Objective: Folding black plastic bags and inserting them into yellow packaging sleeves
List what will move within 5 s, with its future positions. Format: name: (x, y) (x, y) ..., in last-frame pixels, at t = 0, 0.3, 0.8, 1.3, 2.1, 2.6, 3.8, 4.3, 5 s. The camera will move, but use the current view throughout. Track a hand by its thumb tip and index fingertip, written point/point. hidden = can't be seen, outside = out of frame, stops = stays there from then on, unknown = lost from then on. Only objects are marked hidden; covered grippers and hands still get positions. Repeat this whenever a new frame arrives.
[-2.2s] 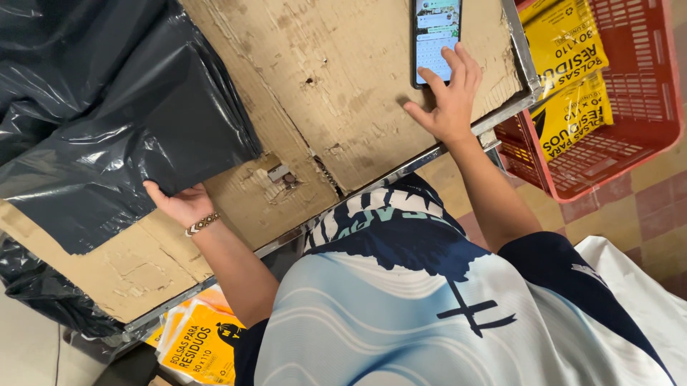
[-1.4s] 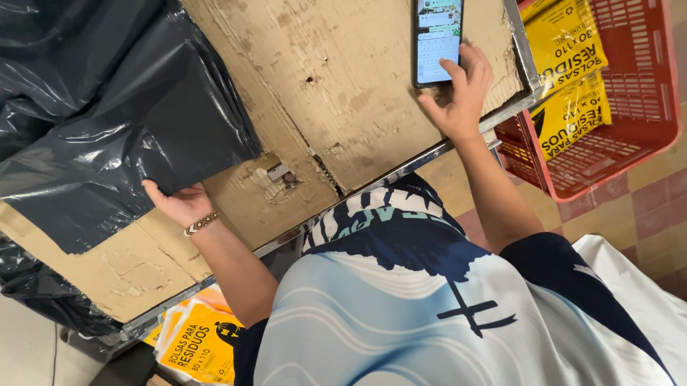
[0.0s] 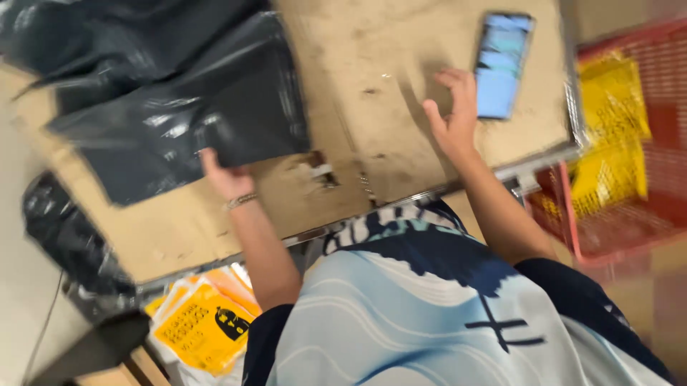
stack of black plastic bags: (161, 80) (151, 66) (146, 77) (214, 147) (202, 67) (243, 118) (218, 97) (235, 91) (256, 127)
left hand: (210, 145)/(213, 139) (202, 146)/(212, 146) (234, 164)/(238, 147) (113, 242)/(105, 224) (159, 204)/(166, 214) (179, 222)/(181, 226) (242, 124)/(222, 96) (224, 90)/(193, 56) (60, 97)/(108, 82)
right hand: (425, 99)/(432, 77) (284, 20)/(294, 23) (224, 95)/(228, 80) (436, 168)/(431, 162) (373, 98)/(388, 99) (379, 136)/(387, 152) (260, 162)/(244, 126) unknown

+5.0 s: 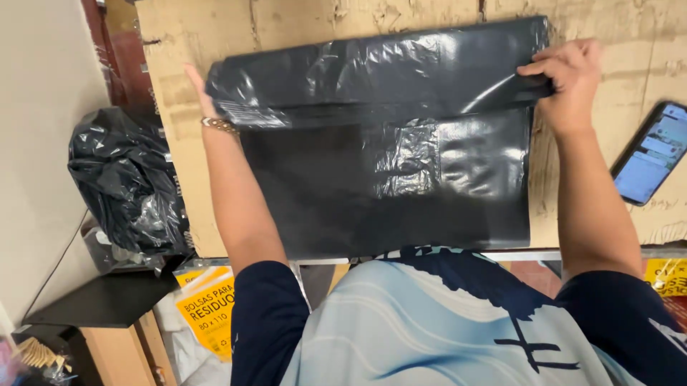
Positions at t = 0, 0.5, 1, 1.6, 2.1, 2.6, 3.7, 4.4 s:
stack of black plastic bags: (386, 145) (382, 148) (384, 128) (387, 144) (388, 132) (389, 154) (424, 153) (426, 155)
left hand: (206, 62)/(248, 58) (281, 80)/(269, 46) (217, 93)/(220, 93) (379, 167)/(372, 133) (360, 127)/(328, 84) (333, 226)/(331, 216) (395, 123)/(377, 133) (399, 126)/(376, 137)
right hand: (542, 68)/(521, 67) (478, 43)/(484, 7) (583, 46)/(581, 47) (382, 193)/(387, 149) (420, 115)/(440, 76) (347, 218)/(343, 200) (643, 209)/(678, 182) (638, 212)/(671, 184)

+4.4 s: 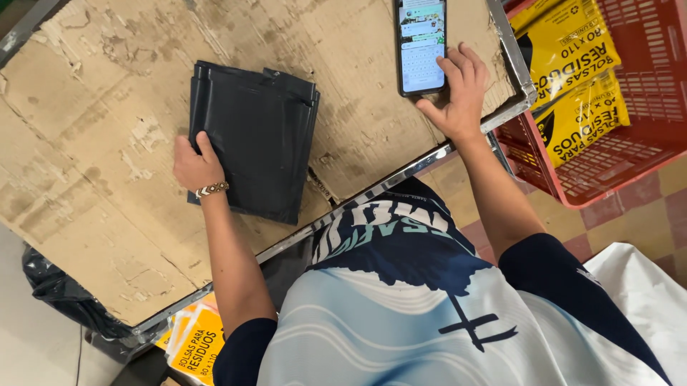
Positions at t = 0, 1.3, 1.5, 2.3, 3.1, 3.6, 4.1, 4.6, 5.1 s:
stack of black plastic bags: (253, 142) (255, 140) (254, 140) (259, 137) (208, 199) (215, 229) (222, 275) (224, 322) (235, 339)
yellow printed packaging sleeve: (202, 348) (202, 348) (202, 348) (202, 348) (202, 348) (207, 353) (218, 350) (206, 369) (194, 384)
left hand: (199, 133)/(195, 151) (199, 134)/(197, 148) (199, 132)/(197, 147) (204, 117)/(194, 120) (150, 335)/(148, 336) (243, 318)/(233, 323) (243, 314)/(239, 316) (222, 340)/(227, 338) (193, 365)/(193, 363)
right hand: (417, 105)/(438, 60) (410, 116)/(427, 75) (406, 115)/(424, 75) (364, 127)/(370, 84) (213, 176)/(211, 156) (218, 221)/(206, 199) (213, 267)/(210, 254) (206, 310)/(210, 299) (217, 331)/(222, 313)

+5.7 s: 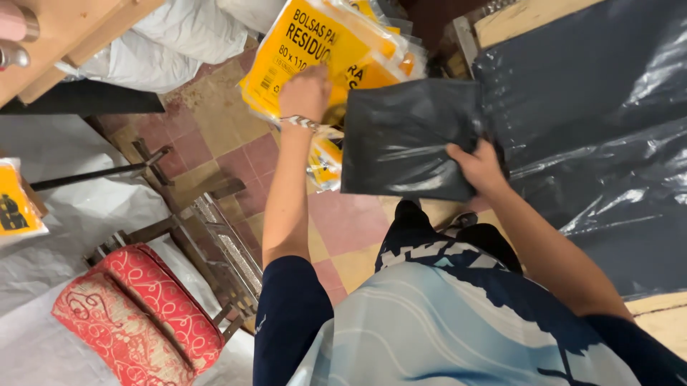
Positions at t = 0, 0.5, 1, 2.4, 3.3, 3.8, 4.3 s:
stack of black plastic bags: (413, 139) (515, 199) (583, 357) (610, 278) (582, 276) outside outside
yellow printed packaging sleeve: (311, 59) outside outside outside (686, 250) outside outside
left hand: (321, 82)/(318, 82) (636, 85)/(652, 57) outside (630, 201)/(635, 203) (549, 221)/(559, 224) outside outside
right hand: (449, 147)/(455, 137) (548, 229)/(546, 229) outside outside (638, 338)/(622, 337) outside outside

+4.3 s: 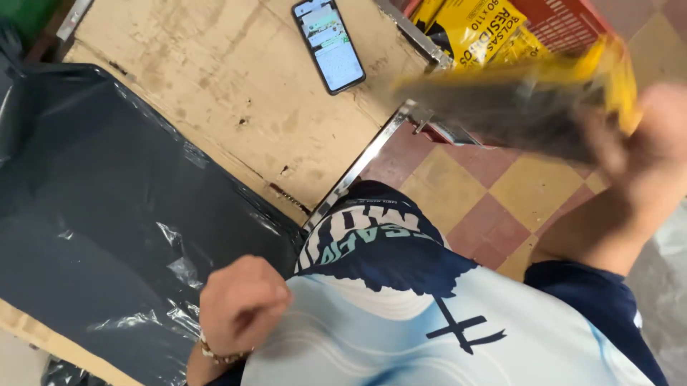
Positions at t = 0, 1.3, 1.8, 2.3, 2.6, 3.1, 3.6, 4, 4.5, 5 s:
yellow printed packaging sleeve: (515, 86) (482, 7) stops
left hand: (279, 297)/(285, 292) (209, 243)/(209, 241) stops
right hand: (583, 104)/(622, 134) (344, 106)/(350, 75) (338, 104)/(345, 67) (326, 106)/(330, 66) (330, 107)/(334, 73) (338, 109)/(345, 75) (330, 100)/(335, 62) (340, 99)/(351, 61) (337, 109)/(345, 77) (331, 106)/(337, 66)

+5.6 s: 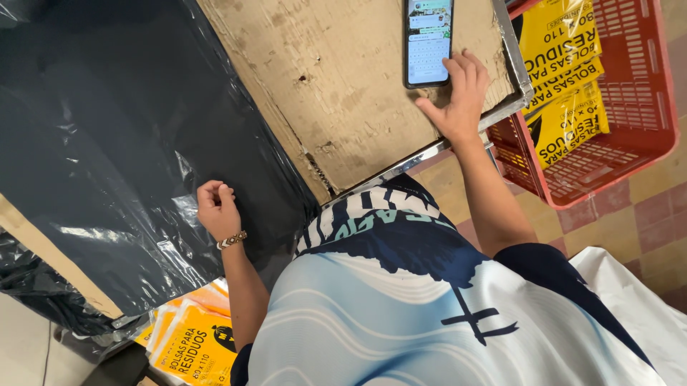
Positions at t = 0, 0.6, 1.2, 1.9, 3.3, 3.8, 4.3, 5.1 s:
stack of black plastic bags: (129, 145) (129, 145) (129, 145) (123, 141) (145, 156) (125, 221) (89, 309) (108, 96)
left hand: (222, 187)/(222, 184) (221, 187)/(222, 185) (220, 187)/(222, 185) (163, 240)/(154, 244) (124, 256)/(132, 257) (73, 335)/(76, 329) outside (129, 243)/(131, 245)
right hand: (415, 103)/(441, 62) (413, 93)/(446, 51) (412, 81)/(438, 37) (355, 123)/(372, 96) (277, 181)/(283, 164) (281, 215)/(275, 189) (304, 225)/(270, 151) (309, 81)/(311, 101)

